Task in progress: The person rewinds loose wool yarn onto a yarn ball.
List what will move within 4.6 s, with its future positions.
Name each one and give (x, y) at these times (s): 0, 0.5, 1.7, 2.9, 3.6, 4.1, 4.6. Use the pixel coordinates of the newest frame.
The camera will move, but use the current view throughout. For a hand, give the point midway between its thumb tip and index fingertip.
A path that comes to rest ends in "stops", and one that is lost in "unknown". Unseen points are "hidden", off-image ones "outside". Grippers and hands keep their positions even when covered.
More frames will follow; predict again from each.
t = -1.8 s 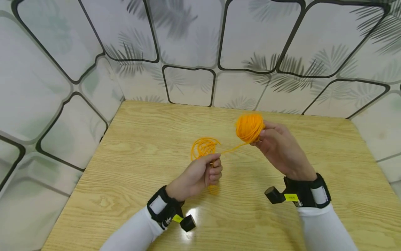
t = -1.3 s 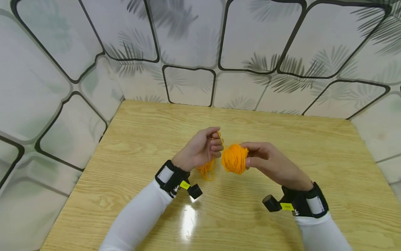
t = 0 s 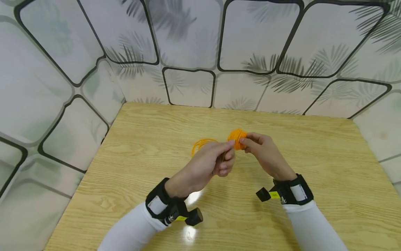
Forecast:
orange yarn ball: (237, 139) (246, 125) (233, 167) (234, 154) (246, 129) (251, 131) (235, 174)
left hand: (231, 151) (229, 164) (217, 133) (226, 146) (228, 176) (224, 168) (223, 155)
right hand: (240, 138) (249, 124) (237, 163) (236, 152) (249, 128) (254, 131) (238, 168)

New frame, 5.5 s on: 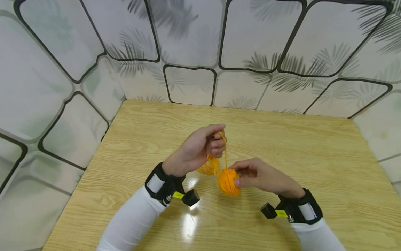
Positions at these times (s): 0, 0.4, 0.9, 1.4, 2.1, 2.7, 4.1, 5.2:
orange yarn ball: (229, 182) (232, 162) (241, 136) (250, 122) (239, 153) (228, 176) (235, 142) (240, 155)
left hand: (220, 133) (227, 145) (234, 171) (230, 174) (219, 148) (216, 129) (235, 174) (222, 151)
right hand: (231, 177) (233, 158) (245, 136) (254, 120) (242, 150) (231, 171) (239, 140) (243, 151)

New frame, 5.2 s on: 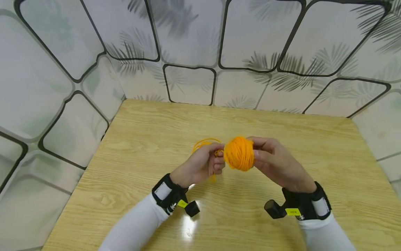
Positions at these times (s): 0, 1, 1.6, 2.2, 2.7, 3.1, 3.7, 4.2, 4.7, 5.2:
orange yarn ball: (239, 153) (230, 180) (236, 153) (248, 132) (248, 143) (242, 172) (230, 190) (232, 169) (239, 146) (251, 132)
left hand: (222, 150) (221, 134) (230, 154) (235, 172) (225, 160) (220, 149) (218, 135) (218, 138) (225, 165) (230, 169)
right hand: (243, 150) (232, 175) (238, 151) (251, 133) (251, 141) (246, 166) (232, 185) (233, 165) (243, 144) (254, 130)

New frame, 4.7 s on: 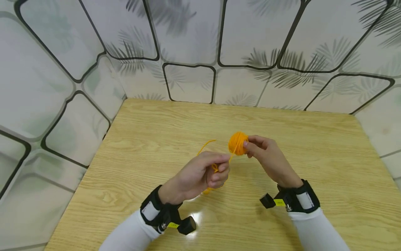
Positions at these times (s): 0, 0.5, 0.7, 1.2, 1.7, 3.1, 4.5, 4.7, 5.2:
orange yarn ball: (239, 144) (249, 130) (252, 132) (241, 163) (231, 184) (243, 132) (233, 166) (230, 172) (224, 172)
left hand: (223, 163) (229, 167) (224, 158) (212, 139) (206, 127) (231, 165) (220, 134) (218, 126) (217, 126)
right hand: (242, 142) (253, 127) (256, 129) (243, 158) (232, 178) (247, 132) (237, 162) (233, 168) (227, 167)

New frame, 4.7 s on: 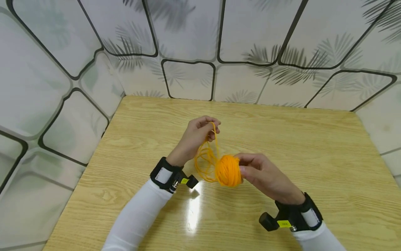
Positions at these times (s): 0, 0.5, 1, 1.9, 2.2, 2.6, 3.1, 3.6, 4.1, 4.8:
orange yarn ball: (229, 171) (223, 170) (230, 152) (241, 127) (252, 122) (253, 146) (231, 166) (232, 148) (240, 136) (248, 118)
left hand: (218, 124) (217, 124) (227, 138) (245, 179) (231, 166) (219, 144) (221, 123) (232, 137) (235, 163) (227, 163)
right hand: (232, 167) (227, 166) (234, 150) (246, 125) (257, 120) (256, 143) (235, 162) (235, 145) (243, 133) (253, 118)

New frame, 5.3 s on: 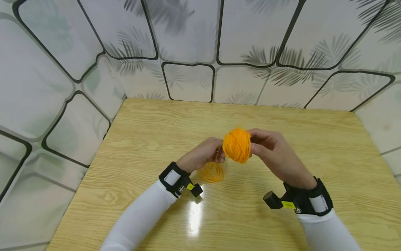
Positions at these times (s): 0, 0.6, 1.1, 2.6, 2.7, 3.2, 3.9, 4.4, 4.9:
orange yarn ball: (237, 146) (229, 162) (233, 150) (238, 149) (235, 155) (226, 165) (237, 138) (245, 124) (247, 123)
left hand: (228, 148) (225, 127) (231, 139) (223, 153) (224, 149) (227, 133) (231, 149) (232, 172) (228, 160)
right hand: (243, 142) (233, 158) (236, 146) (242, 146) (240, 151) (230, 159) (240, 136) (250, 123) (253, 121)

